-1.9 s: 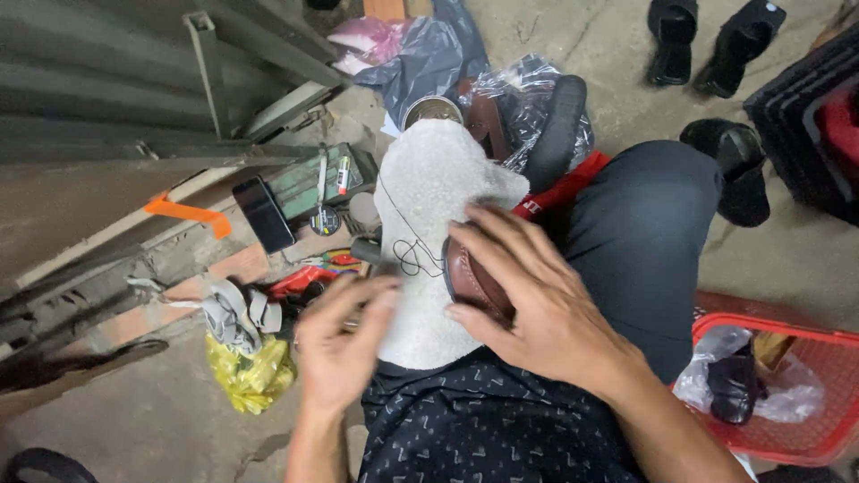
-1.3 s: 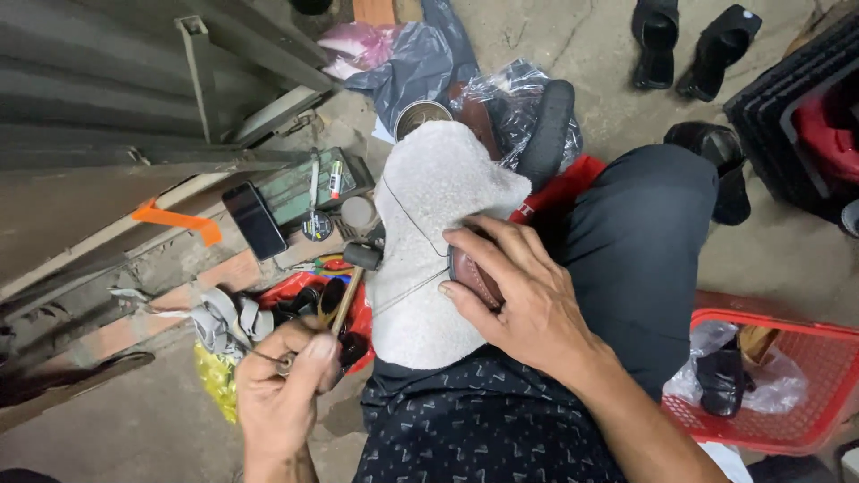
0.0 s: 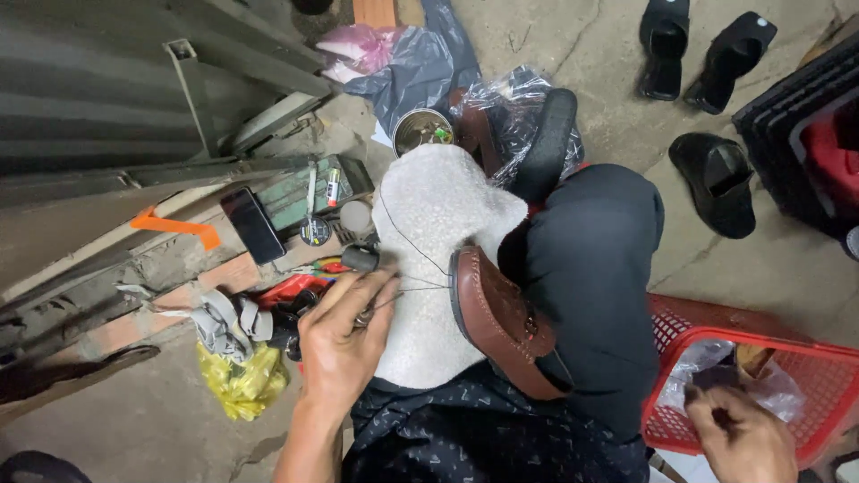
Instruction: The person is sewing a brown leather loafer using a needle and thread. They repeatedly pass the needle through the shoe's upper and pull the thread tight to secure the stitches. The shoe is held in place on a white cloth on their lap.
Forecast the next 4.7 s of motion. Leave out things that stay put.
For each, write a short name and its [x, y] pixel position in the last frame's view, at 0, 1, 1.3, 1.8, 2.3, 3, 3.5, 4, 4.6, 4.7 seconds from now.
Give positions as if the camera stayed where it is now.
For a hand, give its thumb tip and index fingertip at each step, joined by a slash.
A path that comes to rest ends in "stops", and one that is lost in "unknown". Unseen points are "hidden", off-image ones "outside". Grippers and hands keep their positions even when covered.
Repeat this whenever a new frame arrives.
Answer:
wooden-handled sewing awl: [362, 317] [372, 300] [365, 371] [401, 300] [231, 362] [409, 315] [369, 298] [323, 283] [236, 257] [243, 244]
black thread: [421, 276] [422, 274] [432, 296] [435, 281] [424, 288] [403, 241] [431, 297] [431, 267] stops
left hand: [394, 292]/[394, 273] [386, 287]/[386, 272] [401, 366]/[411, 364] [424, 287]/[425, 264] [255, 359]/[257, 354] [446, 317]/[433, 303] [398, 297]/[405, 334] [314, 263]/[350, 280] [256, 242]/[254, 251] [262, 232]/[241, 237]
right hand: [695, 399]/[708, 410] [571, 365]/[597, 403] [570, 365]/[590, 396] [571, 367]/[589, 391] [680, 363]/[691, 379] [583, 371]/[570, 363] [566, 370]/[583, 392] [595, 362]/[622, 400] [600, 348]/[617, 392] [601, 347]/[617, 390]

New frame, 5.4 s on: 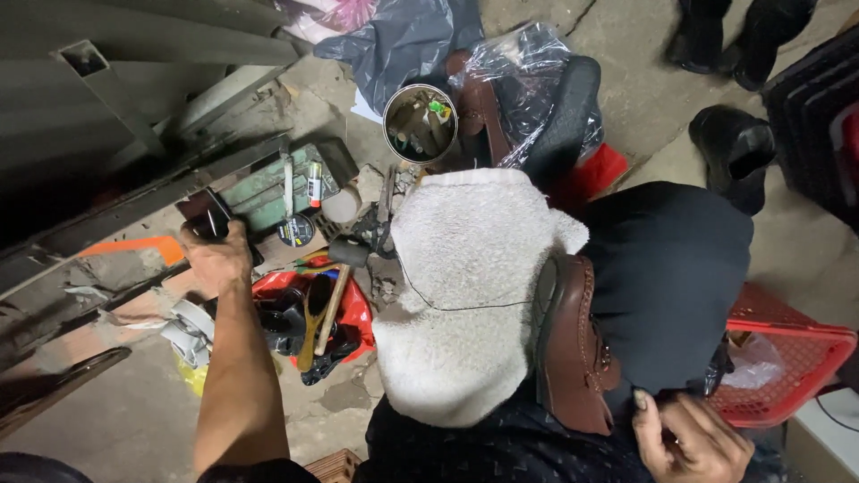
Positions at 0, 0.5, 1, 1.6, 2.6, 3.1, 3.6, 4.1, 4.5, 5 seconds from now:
brown leather loafer: [574, 343] [574, 343] [574, 343] [574, 343] [574, 343] [585, 371] [600, 392] [602, 394] [600, 393] [556, 373]
wooden-handled sewing awl: [215, 231] [219, 233] [323, 310] [491, 375] [419, 374] [353, 366] [597, 452] [624, 453] [625, 450] [508, 382]
black thread: [450, 307] [450, 307] [450, 307] [520, 310] [486, 277] [467, 212] stops
black smartphone: [212, 220] [215, 220] [223, 235] stops
left hand: [234, 220]/[182, 231] [237, 224]/[178, 228] [334, 307]/[330, 291] [532, 365]/[527, 350] [432, 360]/[448, 353] [381, 363]/[372, 330] outside/[577, 466] outside/[612, 476] outside/[613, 478] [460, 434]/[495, 385]
right hand: [643, 391]/[658, 433] [647, 391]/[665, 438] [673, 403]/[672, 416] [634, 432]/[634, 441] [657, 426]/[683, 383] [598, 407]/[600, 295] [673, 457]/[640, 316] [684, 467]/[647, 320] [667, 456]/[644, 319] [560, 393]/[556, 294]

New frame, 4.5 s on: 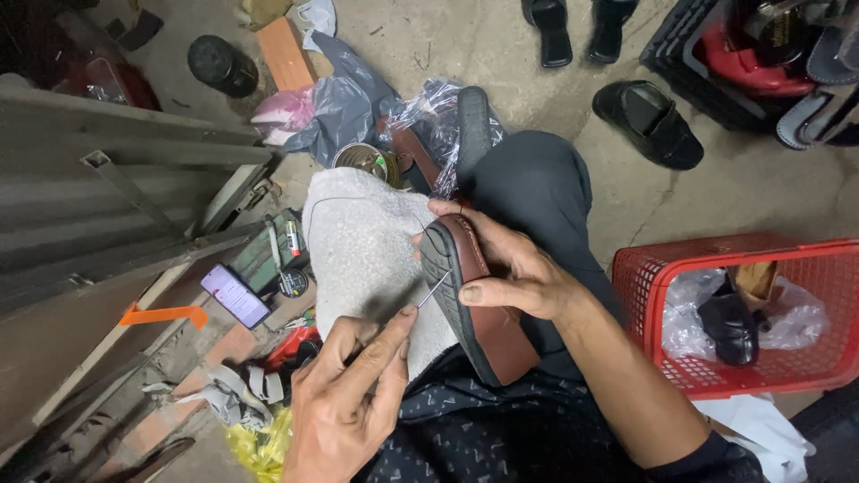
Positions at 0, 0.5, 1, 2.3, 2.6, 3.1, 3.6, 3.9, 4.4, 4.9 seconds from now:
brown leather loafer: [479, 303] [451, 304] [448, 299] [429, 315] [423, 320] [425, 313] [418, 313] [431, 334] [427, 317] [425, 316]
wooden-handled sewing awl: [427, 297] [363, 288] [381, 267] [337, 308] [325, 324] [328, 322] [335, 316] [337, 325] [344, 310] [339, 301]
left hand: [395, 344]/[408, 311] [327, 330]/[359, 296] [314, 308]/[385, 267] [312, 342]/[339, 312] [303, 353]/[327, 323] [320, 344]/[337, 315] [316, 325]/[337, 329] [323, 338]/[347, 322] [329, 313]/[357, 305] [337, 310]/[362, 298]
right hand: [464, 295]/[433, 206] [399, 284]/[391, 218] [393, 267]/[386, 216] [527, 333]/[515, 314] [509, 347]/[501, 326] [487, 349]/[472, 341] [435, 319]/[414, 299] [462, 356]/[439, 334] [429, 316]/[409, 302] [421, 302]/[402, 291]

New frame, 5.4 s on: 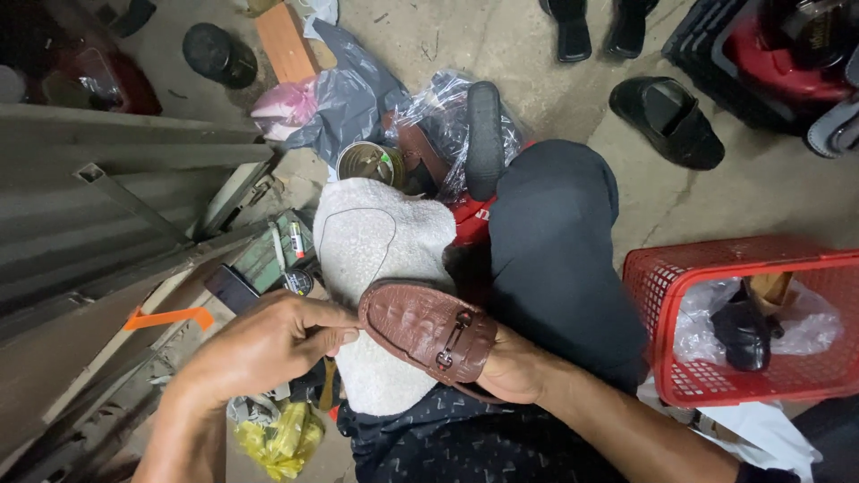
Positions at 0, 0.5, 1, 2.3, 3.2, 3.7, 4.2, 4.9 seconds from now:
brown leather loafer: [432, 335] [452, 336] [447, 319] [457, 320] [461, 318] [459, 320] [458, 320] [444, 321]
wooden-handled sewing awl: [344, 329] [367, 329] [346, 319] [344, 356] [350, 332] [313, 329] [335, 348] hidden
black thread: [376, 211] [376, 211] [376, 211] [376, 287] [374, 281] [375, 291] stops
left hand: [343, 345]/[368, 326] [368, 339]/[374, 331] [380, 320]/[338, 328] [351, 343]/[368, 364] [381, 310]/[380, 307] [331, 318]/[335, 298] [372, 333]/[353, 315] [332, 349]/[326, 363]
right hand: [423, 318]/[402, 307] [481, 350]/[465, 343] [493, 333]/[488, 351] [495, 336]/[484, 339] [492, 341]/[477, 324] [491, 340]/[472, 327] [508, 353]/[519, 361] [405, 314]/[388, 255]

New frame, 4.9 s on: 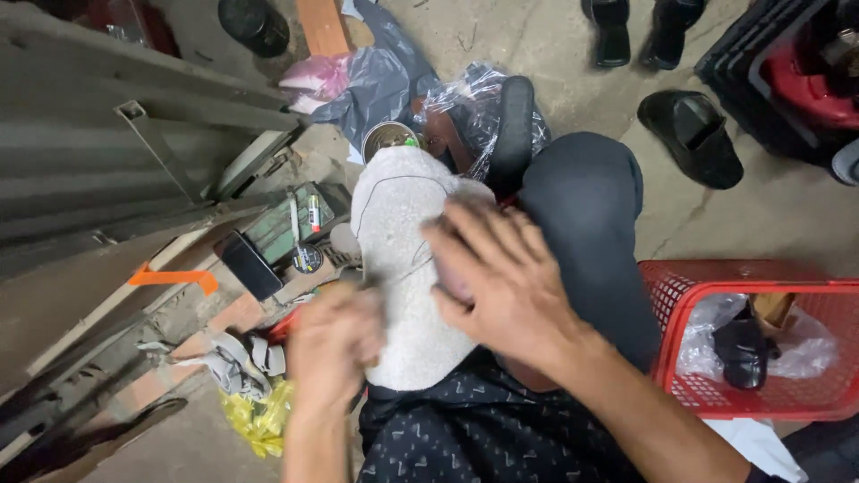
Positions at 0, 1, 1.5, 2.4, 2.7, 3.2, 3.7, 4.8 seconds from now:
brown leather loafer: [476, 295] [493, 300] [506, 308] [492, 294] [495, 301] [526, 311] [538, 307] [543, 305]
wooden-handled sewing awl: hidden [117, 470] [299, 339] [360, 293] [393, 328] [381, 275] [449, 263] [447, 268]
black thread: [405, 268] [404, 278] [398, 252] [429, 259] [432, 261] [443, 235] [413, 183] [401, 191]
left hand: [361, 313]/[353, 327] [161, 413]/[162, 464] [349, 326]/[338, 293] [407, 276]/[401, 265] [417, 298]/[410, 311] [428, 246]/[412, 215] [462, 260]/[471, 225] [473, 259]/[479, 255]
right hand: [435, 286]/[427, 224] [449, 280]/[445, 218] [578, 366]/[558, 320] [478, 297]/[486, 235] [440, 272]/[434, 213] [482, 279]/[475, 208] [493, 274]/[489, 201] [498, 270]/[500, 196]

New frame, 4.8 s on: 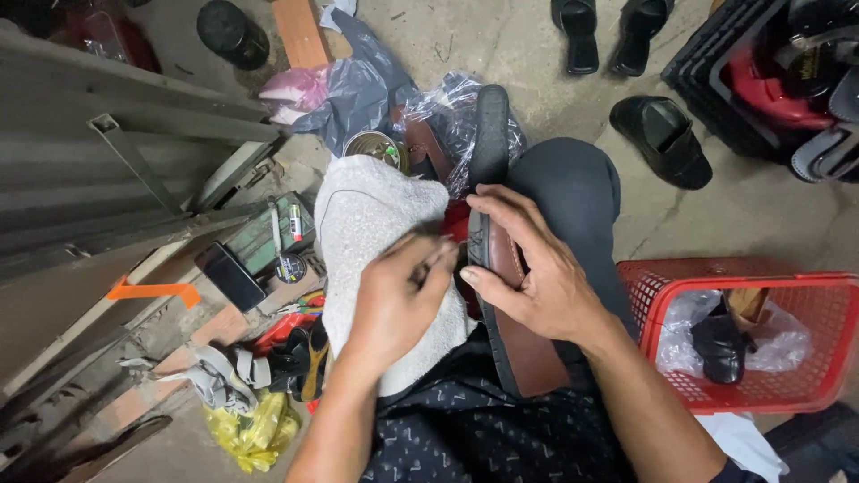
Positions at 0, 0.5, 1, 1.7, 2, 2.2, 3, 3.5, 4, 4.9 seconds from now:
brown leather loafer: [515, 306] [475, 297] [483, 305] [483, 305] [483, 305] [482, 303] [493, 318] [489, 310] [486, 317] [545, 348]
wooden-handled sewing awl: [421, 272] [112, 426] [177, 369] [357, 310] [284, 332] [357, 290] [393, 284] [399, 266] [400, 301] [497, 324]
black thread: [376, 199] [389, 263] [392, 265] [403, 259] [390, 263] [400, 249] [375, 237] [380, 220] [380, 248] [400, 253]
left hand: [447, 263]/[453, 259] [67, 408]/[83, 412] [197, 336]/[202, 355] [397, 289]/[399, 267] [345, 313]/[334, 344] [392, 271]/[388, 254] [425, 255]/[432, 257] [431, 240]/[440, 241] [429, 275]/[436, 266] [449, 367]/[477, 325]
right hand: [470, 272]/[470, 201] [471, 301]/[476, 235] [600, 338]/[612, 355] [566, 371]/[573, 387] [546, 331]/[531, 314] [535, 343]/[519, 319] [539, 350]/[522, 329] [551, 356]/[526, 349] [499, 375]/[490, 337] [575, 374]/[526, 341]

